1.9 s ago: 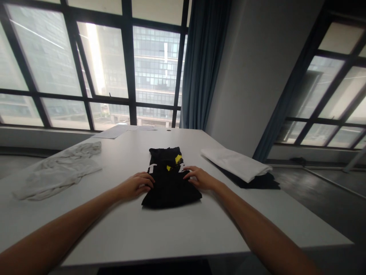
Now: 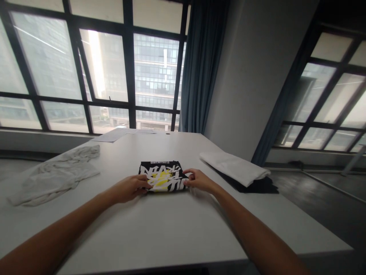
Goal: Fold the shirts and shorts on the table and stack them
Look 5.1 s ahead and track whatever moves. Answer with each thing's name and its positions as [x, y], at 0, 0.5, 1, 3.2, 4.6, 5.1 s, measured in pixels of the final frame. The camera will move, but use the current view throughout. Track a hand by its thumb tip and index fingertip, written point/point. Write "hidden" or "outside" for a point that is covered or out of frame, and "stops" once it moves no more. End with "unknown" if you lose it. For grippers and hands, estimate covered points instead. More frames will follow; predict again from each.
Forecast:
black T-shirt with white and yellow print: [164, 176] [161, 179] [162, 180] [205, 148] stops
white T-shirt: [58, 174] [58, 174] [58, 174] hidden [152, 164] [148, 186]
left hand: [147, 190]/[153, 190] [156, 188]/[157, 177] [147, 185]/[148, 172] unknown
right hand: [183, 184]/[182, 175] [169, 182]/[169, 172] [165, 172]/[165, 163] [186, 173]/[185, 173] [198, 149]/[196, 156] [186, 164]/[185, 165]

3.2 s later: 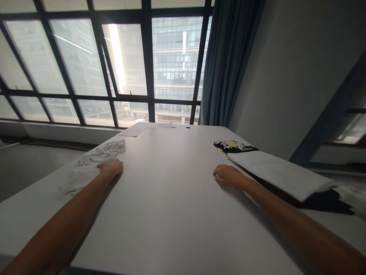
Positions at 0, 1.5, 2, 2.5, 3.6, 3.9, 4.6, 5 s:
white T-shirt: hidden [186, 171] [176, 189] [180, 171] [179, 151] [186, 157] [196, 156] [196, 160]
right hand: [216, 176]/[214, 176] [238, 151]/[232, 159] [218, 167]/[215, 167] [232, 171]/[223, 162] [212, 154]/[213, 155] [225, 161]/[227, 160] [231, 155]/[231, 160] [235, 156]/[240, 159]

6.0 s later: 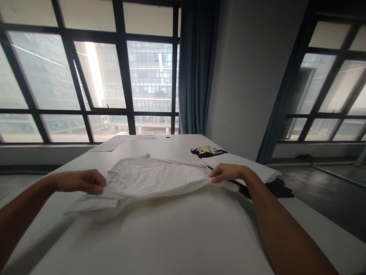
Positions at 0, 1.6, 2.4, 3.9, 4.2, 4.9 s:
white T-shirt: [154, 182] [158, 193] [155, 183] [153, 184] [148, 189] [151, 188]
left hand: [105, 187]/[96, 191] [134, 169]/[130, 164] [105, 190]/[109, 183] [88, 206]/[91, 206] [76, 203]/[84, 203] [85, 201]/[92, 201]
right hand: [214, 182]/[211, 182] [180, 169]/[186, 164] [191, 184]/[194, 177] [216, 198]/[216, 195] [208, 183]/[213, 186] [206, 187]/[205, 182]

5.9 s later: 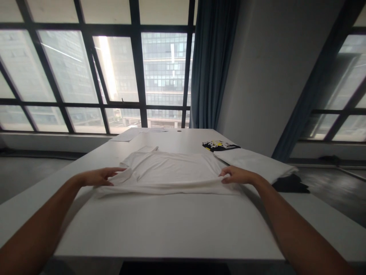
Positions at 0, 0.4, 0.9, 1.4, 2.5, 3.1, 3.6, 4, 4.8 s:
left hand: [112, 188]/[124, 171] [127, 183]/[132, 174] [121, 177]/[121, 177] [120, 158]/[121, 156] [122, 173]/[120, 172] [132, 169]/[128, 168] [139, 157]/[137, 153] [114, 187]/[113, 185] [130, 161]/[122, 167]
right hand: [222, 183]/[222, 180] [217, 178]/[218, 178] [211, 175]/[215, 178] [216, 169]/[217, 168] [220, 176]/[221, 174] [219, 178]/[218, 175] [219, 166]/[218, 162] [233, 193]/[236, 188] [216, 170]/[222, 169]

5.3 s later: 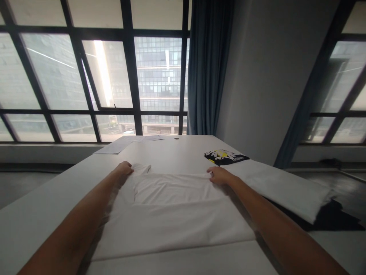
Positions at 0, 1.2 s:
white T-shirt: [173, 214] [165, 214]
right hand: [212, 180]/[208, 174] [240, 199]/[228, 194]

